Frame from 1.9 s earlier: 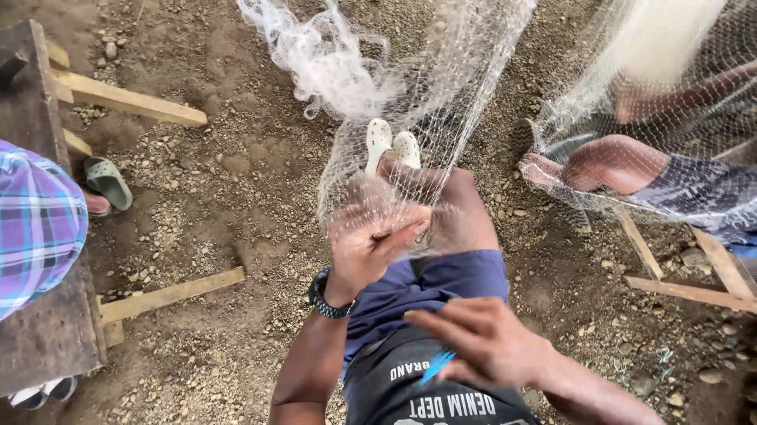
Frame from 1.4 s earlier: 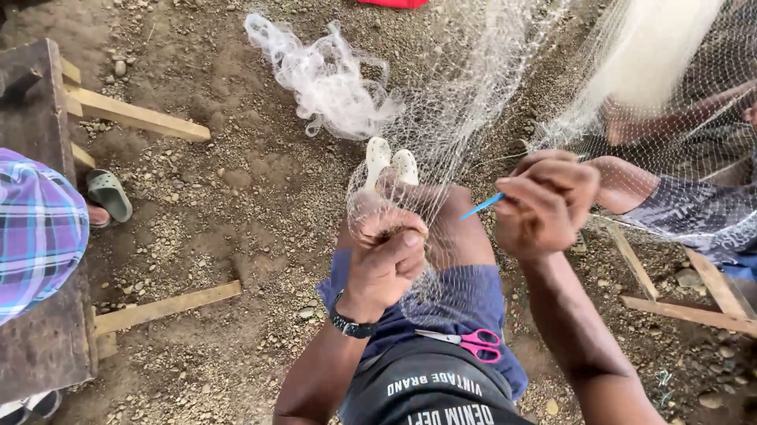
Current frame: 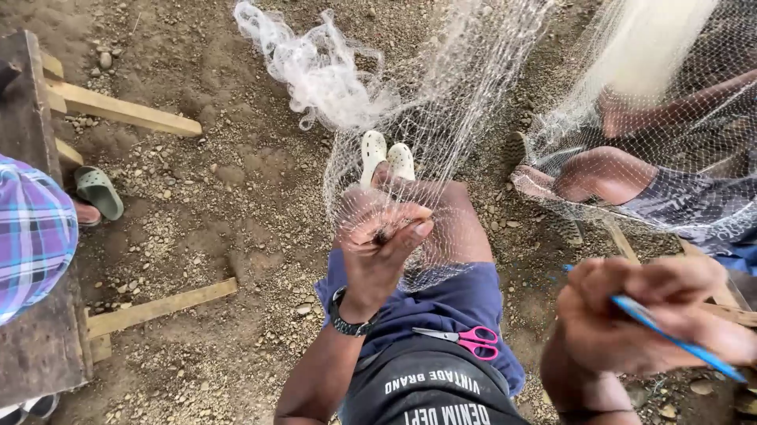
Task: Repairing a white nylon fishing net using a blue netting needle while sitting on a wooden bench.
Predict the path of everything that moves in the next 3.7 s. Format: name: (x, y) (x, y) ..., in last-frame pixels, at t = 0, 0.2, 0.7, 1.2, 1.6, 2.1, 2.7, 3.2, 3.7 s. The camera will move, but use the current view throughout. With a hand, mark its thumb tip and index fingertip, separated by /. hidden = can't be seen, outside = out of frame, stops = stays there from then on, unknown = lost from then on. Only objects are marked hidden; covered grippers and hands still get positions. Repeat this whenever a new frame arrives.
blue netting needle: (656, 325) (568, 252) (502, 341) (480, 250) (445, 241) (494, 240) (536, 259) (525, 256) (488, 234)
white nylon fishing net: (408, 159) (405, 160) (417, 161) (408, 163) (397, 161) (407, 173) (465, 171) (472, 150) (415, 148)
left hand: (348, 228)/(407, 206) (366, 221)/(376, 215) (398, 227)/(401, 201) (404, 227)/(414, 221) (389, 216)/(402, 206) (300, 173)/(365, 161) (392, 207)/(469, 206) (452, 181)/(482, 152) (400, 160)/(411, 178)
right hand: (680, 338)/(646, 313) (538, 272)/(546, 221) (476, 310)/(498, 334) (455, 260)/(455, 232) (409, 257)/(406, 231) (453, 226)/(454, 225) (496, 237)/(498, 236) (488, 236)/(488, 232) (453, 225)/(450, 221)

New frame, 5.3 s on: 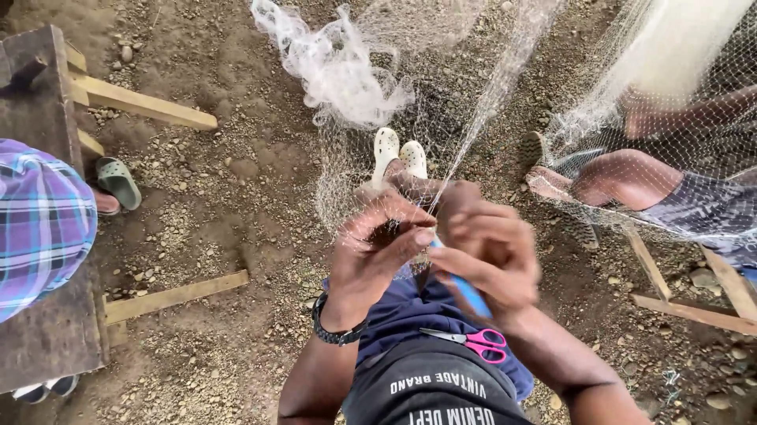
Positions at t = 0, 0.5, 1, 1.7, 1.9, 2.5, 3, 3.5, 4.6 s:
blue netting needle: (461, 281) (501, 260) (539, 239) (460, 210) (484, 248) (573, 252) (577, 157) (554, 178) (489, 392)
white nylon fishing net: (408, 153) (404, 155) (405, 149) (422, 154) (425, 155) (396, 159) (386, 154) (381, 151) (375, 150)
left hand: (428, 232)/(433, 221) (412, 238)/(413, 225) (391, 217)/(399, 177) (418, 238)/(431, 242) (421, 236)/(432, 238) (409, 230)/(416, 222) (358, 220)/(414, 219) (404, 231)/(397, 213) (432, 255)/(407, 229)

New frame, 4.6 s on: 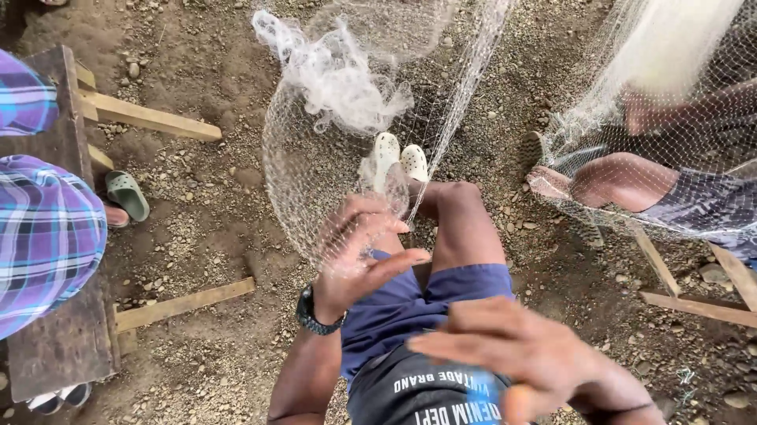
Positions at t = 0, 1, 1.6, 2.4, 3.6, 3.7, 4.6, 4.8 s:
blue netting needle: (479, 384) (395, 228) (531, 300) (556, 326) (555, 211) (555, 209) (447, 200) (432, 183)
white nylon fishing net: (367, 153) (385, 149) (398, 155) (401, 149) (399, 163) (384, 164) (383, 156) (398, 159)
left hand: (425, 254)/(400, 229) (395, 223)/(401, 221) (399, 243)/(404, 231) (400, 231)/(421, 233) (368, 198)/(380, 199) (365, 199)/(376, 203) (347, 208)/(364, 201) (353, 209)/(371, 202)
right hand: (514, 410)/(428, 340) (413, 236)/(407, 208) (511, 262)/(501, 270) (488, 290)/(490, 285) (569, 206)/(520, 202) (566, 206)/(527, 203) (447, 196)/(443, 191) (441, 182)/(442, 179)

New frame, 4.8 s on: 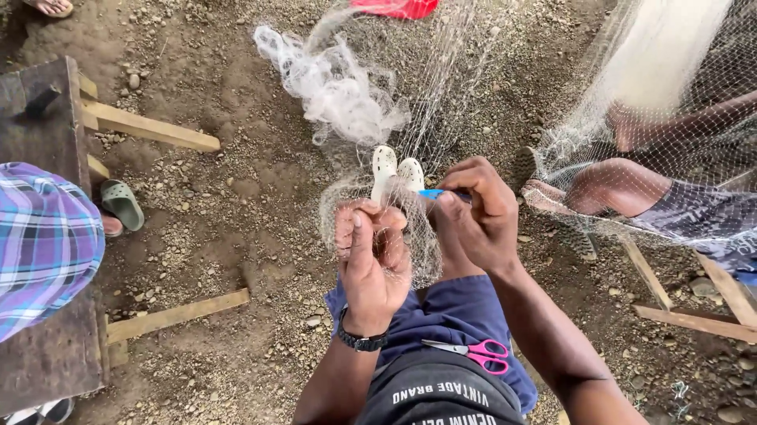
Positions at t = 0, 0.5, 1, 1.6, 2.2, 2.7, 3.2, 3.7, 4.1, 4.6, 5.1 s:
blue netting needle: (435, 194) (434, 219) (688, 266) (573, 255) (444, 278) (478, 255) (640, 308) (497, 287) (470, 325) (462, 325) (462, 318)
white nylon fishing net: (402, 171) (406, 176) (412, 178) (412, 180) (381, 167) (408, 170) (399, 170) (399, 173) (407, 167) stops
left hand: (358, 219)/(376, 212) (368, 216)/(381, 218) (377, 225)/(394, 222) (410, 231)/(414, 215) (394, 230)/(400, 236) (416, 237)/(421, 243) (381, 244)/(389, 225) (394, 235)/(386, 221) (409, 241)/(402, 226) (409, 238)/(405, 227) (412, 238)/(431, 243)
right hand: (444, 193)/(445, 190) (446, 233)/(445, 201) outside (580, 268)/(555, 256) (448, 279)/(430, 270) (468, 259)/(459, 227) (656, 315)/(627, 296) (479, 285)/(472, 268) (459, 310)/(446, 293) (454, 314)/(438, 294) (453, 309)/(443, 288)

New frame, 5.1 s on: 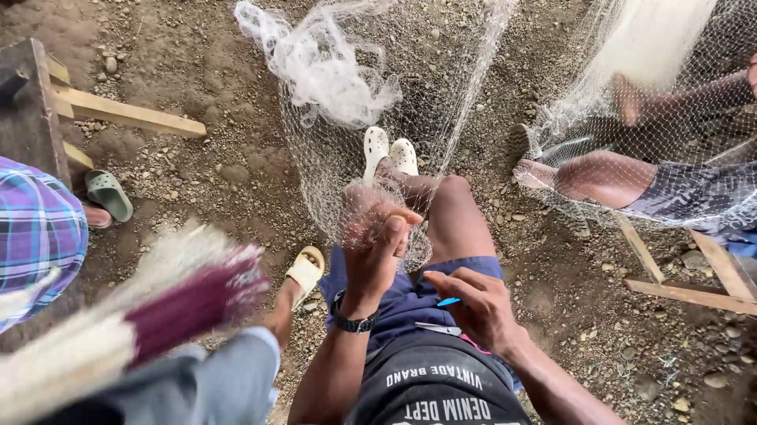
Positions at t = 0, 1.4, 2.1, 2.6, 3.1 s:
blue netting needle: (450, 302) (453, 218) (446, 188) (431, 209) (621, 326)
white nylon fishing net: (390, 148) (398, 155) (418, 148) (403, 150) (405, 145)
left hand: (395, 223)/(416, 227) (431, 221)/(419, 210) (414, 232)/(413, 219) (432, 232)/(425, 219) (344, 208)/(417, 213)
right hand: (441, 294)/(430, 273) (467, 206)/(442, 206) (448, 193)/(432, 191) (443, 221)/(420, 220) (637, 321)/(607, 333)

